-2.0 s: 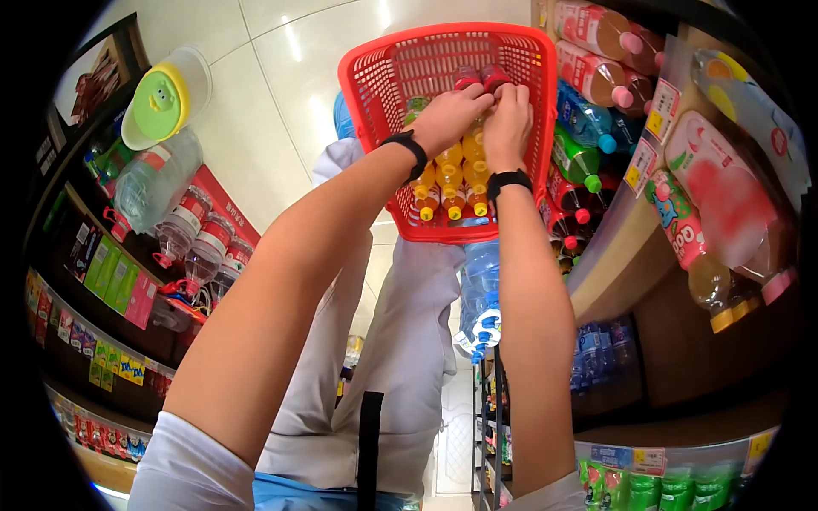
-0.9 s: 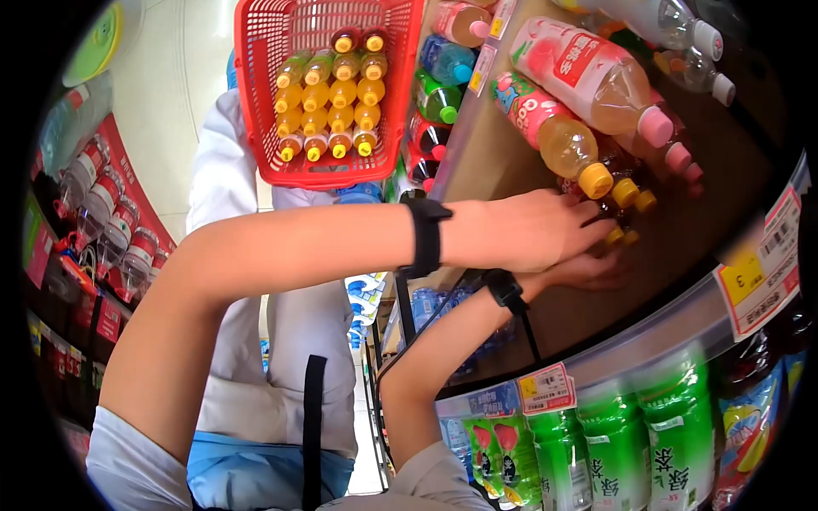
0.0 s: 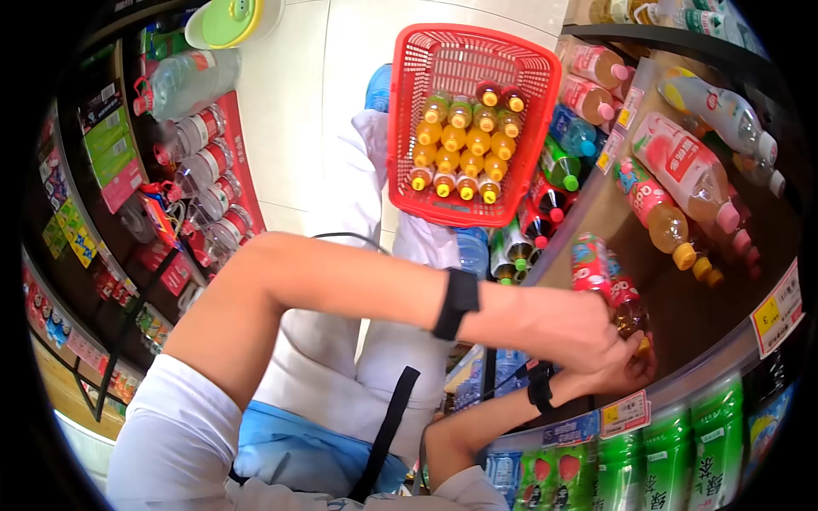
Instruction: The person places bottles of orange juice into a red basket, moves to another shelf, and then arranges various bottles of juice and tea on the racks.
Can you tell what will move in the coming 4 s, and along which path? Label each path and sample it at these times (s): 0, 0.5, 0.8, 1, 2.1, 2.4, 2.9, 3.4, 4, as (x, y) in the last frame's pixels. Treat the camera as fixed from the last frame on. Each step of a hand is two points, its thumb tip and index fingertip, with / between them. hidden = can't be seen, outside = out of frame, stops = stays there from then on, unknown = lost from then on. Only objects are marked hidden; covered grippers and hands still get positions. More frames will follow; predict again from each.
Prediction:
small dark juice bottle with yellow cap: (591, 271) (441, 106) (435, 73) (439, 80) stops
small dark juice bottle with yellow cap: (625, 301) (498, 124) (467, 82) (462, 85) (459, 91) stops
small dark juice bottle with yellow cap: (691, 255) (691, 255) (691, 255) (691, 255) (691, 255) (681, 258) (664, 262) (531, 310) (485, 64)
small dark juice bottle with yellow cap: (707, 267) (707, 267) (707, 267) (707, 267) (707, 267) (714, 274) (652, 303) (574, 329) (535, 75)
left hand: (578, 349)/(588, 338) (429, 151)/(434, 116) (434, 92)/(434, 71) (436, 85)/(437, 69) (641, 271)/(678, 252) (688, 290)/(702, 276) (685, 309)/(683, 302) (494, 379)/(508, 373) (482, 99)/(493, 90)
right hand: (638, 327)/(649, 342) (501, 150)/(522, 126) (462, 87)/(473, 71) (450, 84)/(453, 71) (704, 292)/(713, 295) (723, 270)/(736, 259) (656, 309)/(669, 303) (572, 362)/(584, 367) (536, 95)/(548, 81)

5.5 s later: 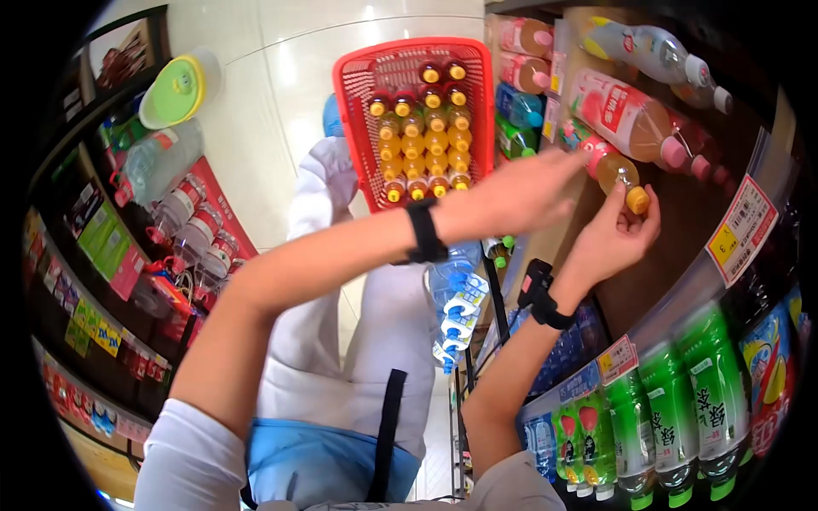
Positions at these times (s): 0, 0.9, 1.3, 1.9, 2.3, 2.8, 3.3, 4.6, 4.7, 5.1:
red plastic shopping basket: (415, 125) (415, 125) (415, 125) (415, 125) (415, 125) (425, 132) (416, 126) (401, 20) stops
Qoo juice bottle with pink label: (606, 164) (394, 74) (408, 76) stops
left hand: (576, 208)/(595, 152) (390, 91)/(388, 75) (407, 102)/(412, 83) (423, 113)/(433, 92) (421, 126)/(421, 107) (345, 146)/(362, 128) (340, 145)/(360, 125) (279, 64)/(295, 39) (261, 63)/(272, 37) (245, 78)/(249, 60)
right hand: (619, 185)/(644, 187) (384, 80)/(389, 66) (400, 79)/(403, 77) (450, 110)/(453, 97) (492, 172)/(499, 160) (454, 197)/(464, 196) (550, 149)/(591, 155) (543, 146)/(565, 157) (543, 148)/(562, 156) (552, 160)/(564, 152)

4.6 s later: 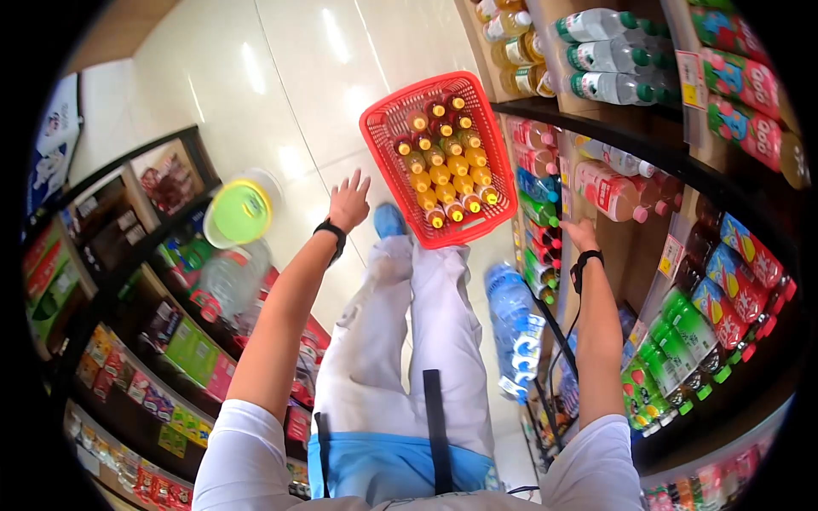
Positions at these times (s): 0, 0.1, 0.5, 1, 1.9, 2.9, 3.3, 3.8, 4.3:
peach drink bottle with pink cap: (608, 192) (608, 192) (608, 192) (608, 192) (622, 198) (598, 205) (600, 219) (601, 223) (519, 278)
peach drink bottle with pink cap: (645, 197) (645, 197) (645, 197) (645, 197) (646, 197) (632, 216) (632, 224) (632, 225) (599, 234)
left hand: (363, 200)/(367, 176) (347, 201)/(346, 176) (355, 222)/(347, 205) (538, 247)/(550, 223) (610, 221)/(616, 183) (606, 235)/(614, 198) (606, 246)/(615, 210) (606, 254)/(617, 218) (513, 305)/(525, 269)
right hand: (560, 219)/(574, 218) (561, 221)/(573, 218) (568, 226)/(574, 216) (569, 228)/(583, 213) (643, 193)/(643, 181) (641, 211)/(659, 197) (638, 226)/(653, 214) (638, 224)/(643, 217) (610, 249)/(622, 251)

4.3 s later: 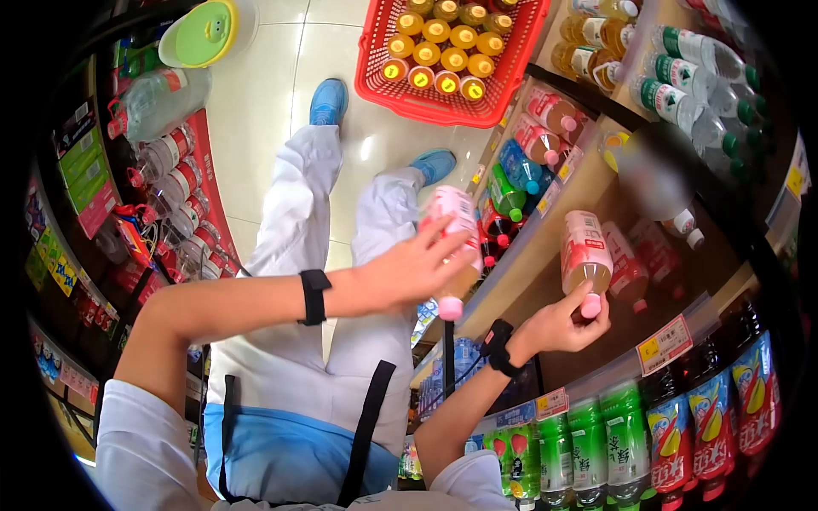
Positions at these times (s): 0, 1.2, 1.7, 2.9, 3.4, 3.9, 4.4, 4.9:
peach drink bottle with pink cap: (451, 247) (450, 134) stops
peach drink bottle with pink cap: (585, 258) (474, 135) stops
peach drink bottle with pink cap: (624, 266) (624, 266) (624, 266) (628, 277) (608, 256) (594, 241) (564, 225) (422, 223)
peach drink bottle with pink cap: (657, 255) (657, 255) (657, 255) (657, 255) (657, 255) (657, 255) (621, 254) (493, 255)
left hand: (422, 277)/(467, 240) (445, 135)/(450, 121) (457, 138)/(456, 122) (601, 268)/(639, 237) (591, 266)/(623, 236) (580, 254)/(609, 221) (553, 250)/(577, 199) (387, 255)/(408, 188)
right hand: (587, 284)/(599, 296) (473, 136)/(480, 140) (475, 134)/(481, 138) (645, 280)/(652, 290) (671, 280)/(670, 285) (676, 268)/(682, 285) (633, 266)/(637, 276) (470, 279)/(480, 285)

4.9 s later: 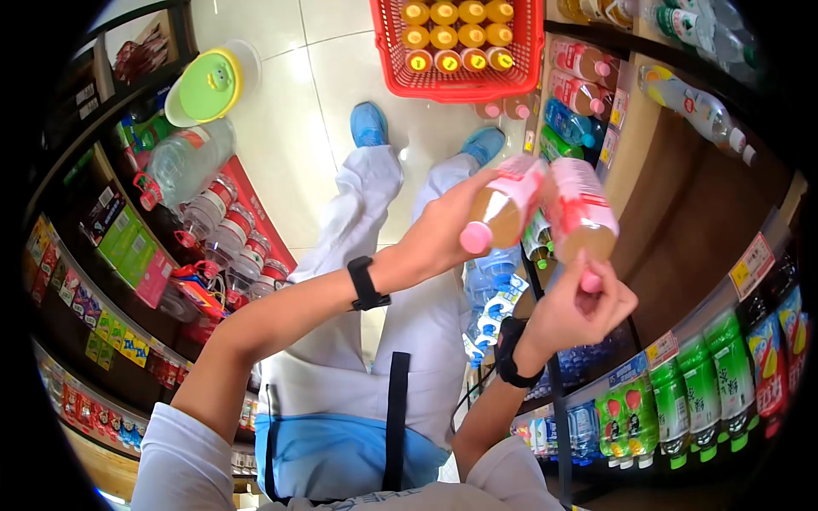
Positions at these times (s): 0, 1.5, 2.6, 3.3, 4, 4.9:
peach drink bottle with pink cap: (504, 204) (434, 108) stops
peach drink bottle with pink cap: (582, 217) (466, 108) stops
clear bottle with white and yellow label: (693, 109) (693, 109) (693, 109) (689, 104) (679, 136) (484, 173)
clear bottle with white cap: (730, 149) (730, 149) (730, 149) (734, 145) (714, 214) (526, 186)
left hand: (484, 243)/(488, 173) (441, 122)/(423, 93) (460, 139)/(463, 113) (718, 147)/(727, 119) (708, 210)/(714, 199) (491, 202)/(498, 191)
right hand: (571, 245)/(583, 248) (466, 125)/(472, 115) (604, 146)/(605, 134) (739, 133)/(737, 131) (712, 201)/(722, 201) (531, 193)/(540, 182)

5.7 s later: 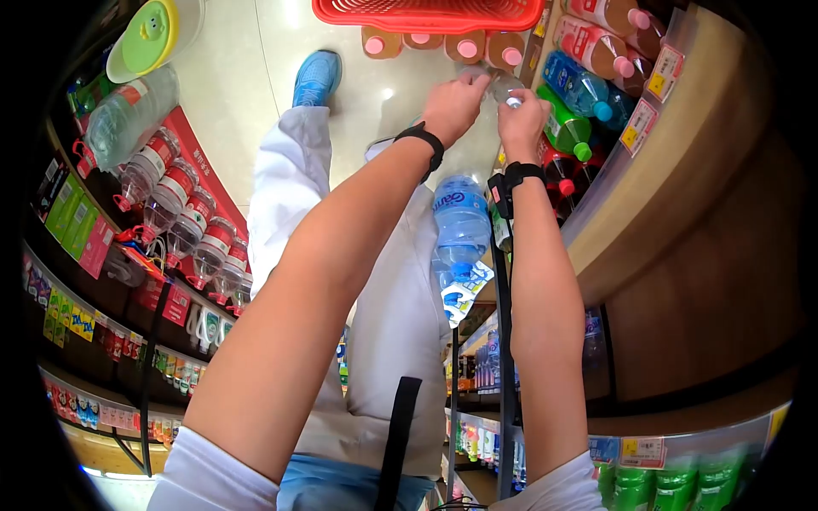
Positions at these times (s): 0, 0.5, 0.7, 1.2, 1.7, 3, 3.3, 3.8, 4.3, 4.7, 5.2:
left hand: (473, 100)/(482, 83) (318, 127)/(318, 103) (196, 183)/(194, 159) (153, 343)/(149, 329) (217, 370)/(212, 349) (211, 363)/(206, 342) (209, 371)/(204, 351) (210, 361)/(204, 340) (204, 362)/(197, 336) (159, 343)/(158, 320) (103, 317)/(107, 288)
right hand: (503, 103)/(514, 89) (488, 185)/(505, 161) (452, 268)/(463, 252) (404, 352)/(415, 339) (407, 349)/(418, 344) (397, 340)/(391, 345) (383, 355)/(382, 347) (377, 361)/(378, 355) (395, 348)/(393, 339) (411, 363)/(410, 356) (450, 369)/(446, 365)

